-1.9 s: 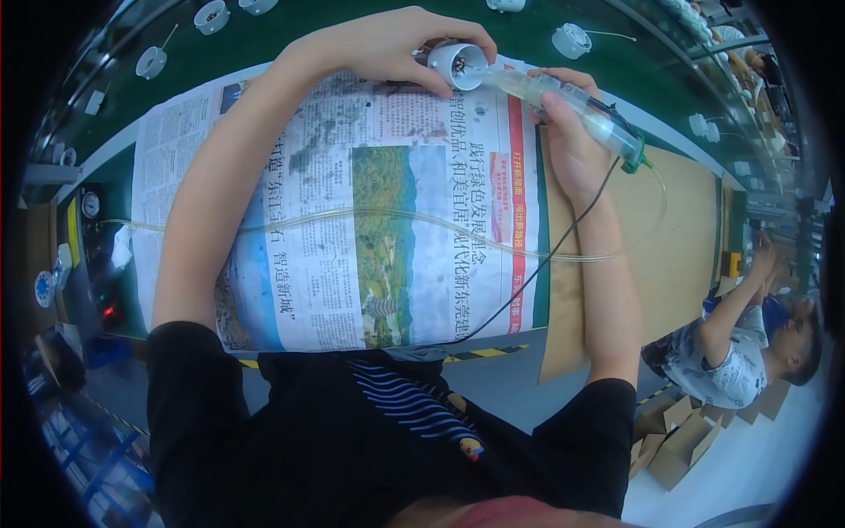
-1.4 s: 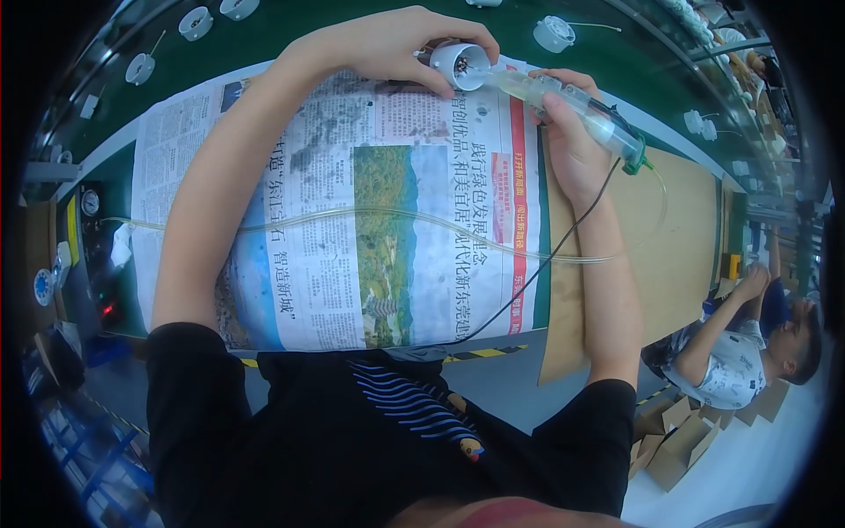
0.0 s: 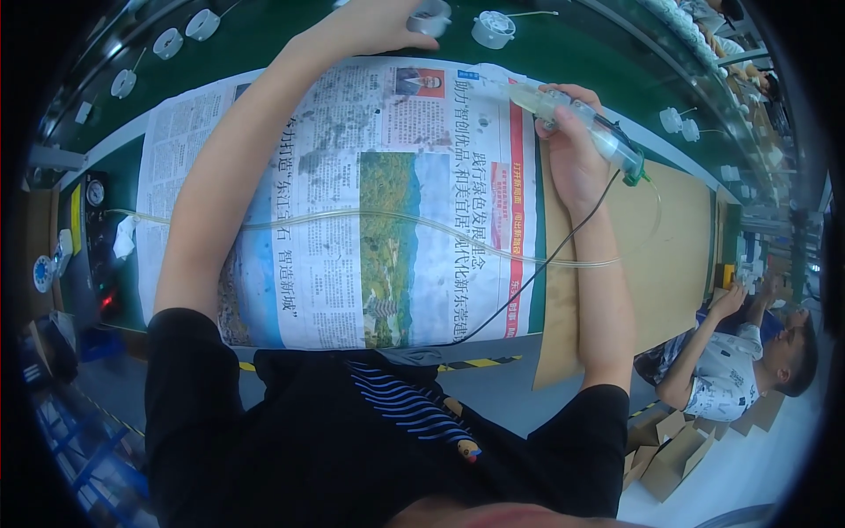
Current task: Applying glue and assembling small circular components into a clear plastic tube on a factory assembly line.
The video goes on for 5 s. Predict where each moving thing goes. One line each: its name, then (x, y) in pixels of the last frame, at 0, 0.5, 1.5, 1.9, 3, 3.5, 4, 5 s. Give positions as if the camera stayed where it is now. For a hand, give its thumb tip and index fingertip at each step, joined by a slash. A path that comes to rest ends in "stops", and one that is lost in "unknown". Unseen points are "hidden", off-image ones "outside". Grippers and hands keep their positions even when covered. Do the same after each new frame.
white round plastic housing: hidden (399, 16) (399, 16) (327, 38) (154, 86) stops
white round plastic housing: (429, 17) (467, 79) (449, 44) (214, 44) stops
white round plastic housing: (492, 29) (492, 29) hidden hidden (471, 82) (472, 82) (411, 13) (282, 20)
left hand: (430, 35)/outside (443, 99)/(481, 68) (440, 58)/(475, 20) outside (449, 98)/(488, 61) (449, 98)/(489, 64) (436, 27)/outside (441, 62)/(447, 45)

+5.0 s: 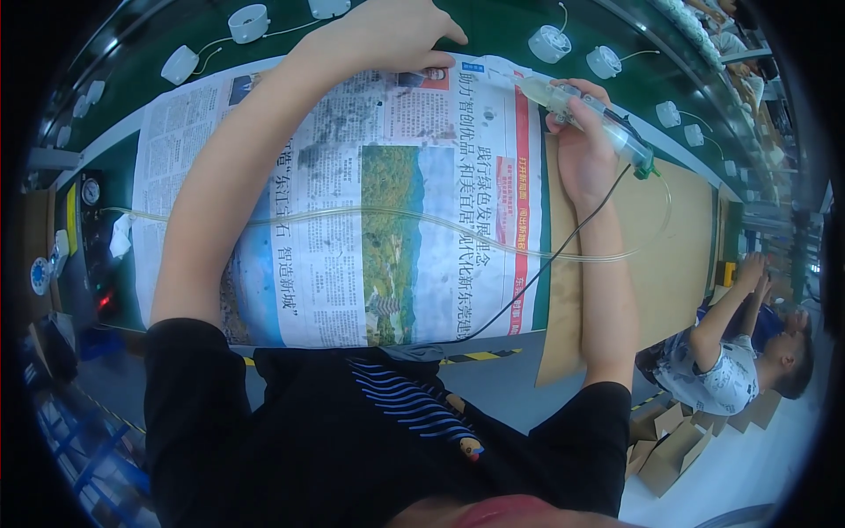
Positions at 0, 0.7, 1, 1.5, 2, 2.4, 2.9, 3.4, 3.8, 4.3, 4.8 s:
white round plastic housing: (549, 44) (549, 44) (549, 44) (481, 24) (446, 8) (478, 71) (482, 73) (483, 73) (423, 43) (340, 15) (259, 4)
white round plastic housing: (603, 61) (603, 61) (603, 61) (603, 61) (603, 61) (603, 61) (603, 61) (603, 61) (603, 61) (471, 32) (482, 67)
left hand: (445, 53)/(451, 36) (439, 56)/(464, 37) (447, 38)/(500, 6) (460, 35)/(508, 9) (432, 25)/outside (462, 87)/(498, 55) (464, 89)/(498, 55) (467, 86)/(500, 50) (432, 18)/outside (455, 33)/(487, 12) (470, 78)/(505, 50)

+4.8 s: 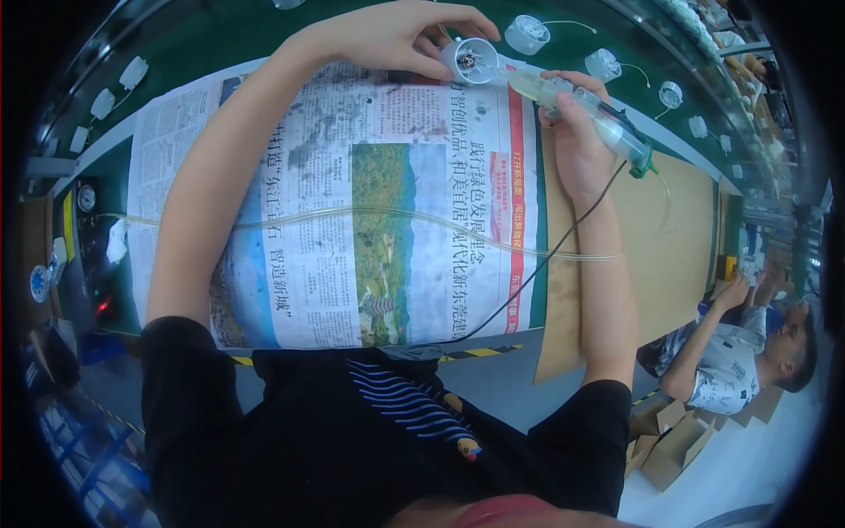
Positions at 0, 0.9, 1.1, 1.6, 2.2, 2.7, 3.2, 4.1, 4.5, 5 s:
white round plastic housing: (471, 61) (470, 62) (437, 32) hidden hidden hidden hidden (149, 45) stops
white round plastic housing: (526, 34) (526, 34) (526, 34) (425, 9) (466, 69) (466, 69) (430, 23) hidden hidden hidden
white round plastic housing: (603, 65) (603, 65) (603, 65) (603, 65) (603, 65) (603, 65) (603, 65) (469, 38) (470, 70) (470, 70)
left hand: (458, 72)/(495, 42) (449, 75)/(482, 43) (420, 47)/(462, 14) (410, 22)/(455, 2) (448, 91)/(492, 52) (444, 87)/(487, 53) (417, 42)/(462, 11) (445, 50)/(480, 19) (451, 88)/(487, 56) (450, 89)/(489, 56)

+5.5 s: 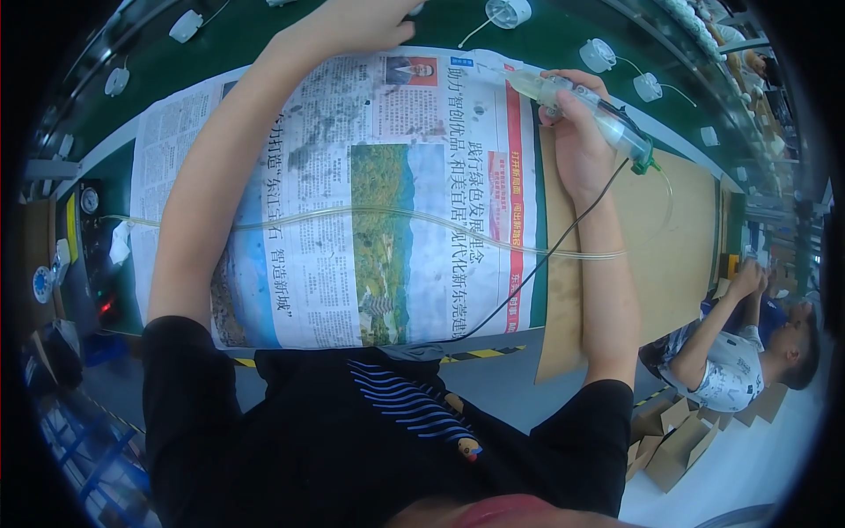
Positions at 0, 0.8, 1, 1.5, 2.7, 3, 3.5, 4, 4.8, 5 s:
white round plastic housing: (415, 8) hidden hidden hidden hidden hidden (139, 45) stops
white round plastic housing: (507, 11) (415, 7) (420, 2) (469, 65) (441, 24) hidden hidden hidden hidden hidden
white round plastic housing: (597, 54) (597, 54) (597, 54) (597, 54) (597, 54) (597, 54) (458, 32) (468, 67) (467, 67) (416, 12)
left hand: (428, 25)/outside (420, 20)/outside (426, 22)/outside (452, 89)/(487, 54) (427, 49)/(467, 16) (446, 34)/outside (443, 52)/(472, 15) (451, 91)/(483, 48) (448, 82)/(474, 44) (419, 35)/outside

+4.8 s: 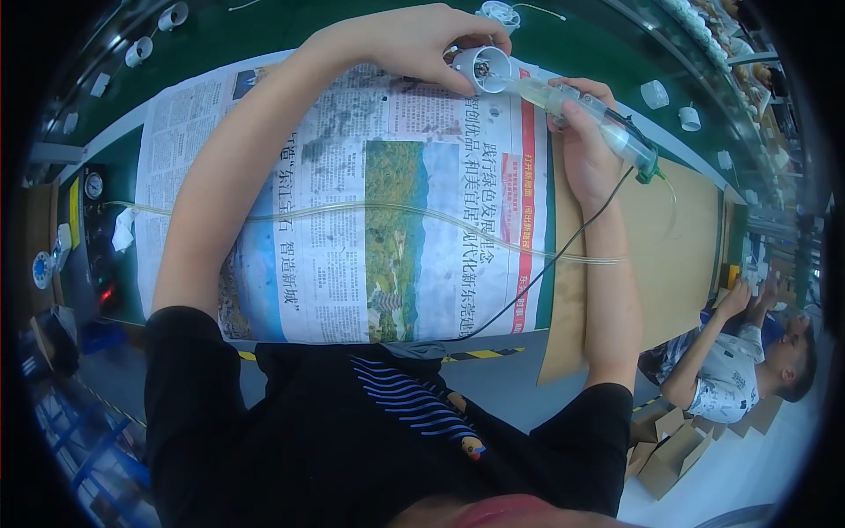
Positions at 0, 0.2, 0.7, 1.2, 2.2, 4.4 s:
white round plastic housing: (486, 70) (438, 13) hidden hidden (124, 70) (124, 70)
white round plastic housing: (498, 17) (498, 17) (439, 5) (482, 70) (484, 70) (240, 25)
left hand: (463, 83)/(490, 48) (437, 35)/outside (433, 18)/outside (460, 90)/(506, 55) (461, 92)/(502, 57) (426, 46)/(437, 32)

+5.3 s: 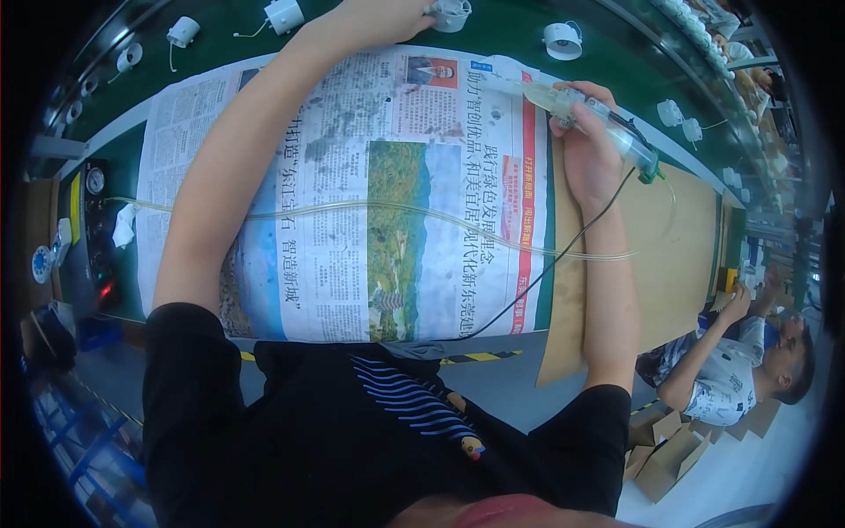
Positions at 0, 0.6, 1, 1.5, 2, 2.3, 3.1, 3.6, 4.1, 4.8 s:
clear glue dispenser syringe: (598, 123) (606, 124) (599, 126) (595, 123) (594, 125) (603, 122) (599, 130) (580, 128) (579, 126) (591, 130)
white round plastic housing: (450, 13) (496, 51) (485, 74) (485, 75) (486, 75) (433, 42) outside stops
white round plastic housing: (562, 40) (562, 40) (562, 40) (562, 40) (562, 40) (537, 48) (470, 76) (461, 92) (456, 63) (449, 24)
left hand: (436, 16)/outside (474, 69)/(519, 32) (463, 94)/(514, 67) (466, 96)/(514, 67) (465, 97)/(513, 69) (412, 74)/(457, 44) (453, 92)/(478, 55) (442, 114)/(467, 66) unknown
right hand: (579, 107)/(575, 87) (599, 112)/(591, 88) (578, 110)/(577, 88) (569, 107)/(570, 88) (567, 109)/(569, 90) (584, 110)/(581, 87) (583, 117)/(576, 93) (558, 120)/(553, 95) (555, 118)/(551, 94) (566, 116)/(558, 92)

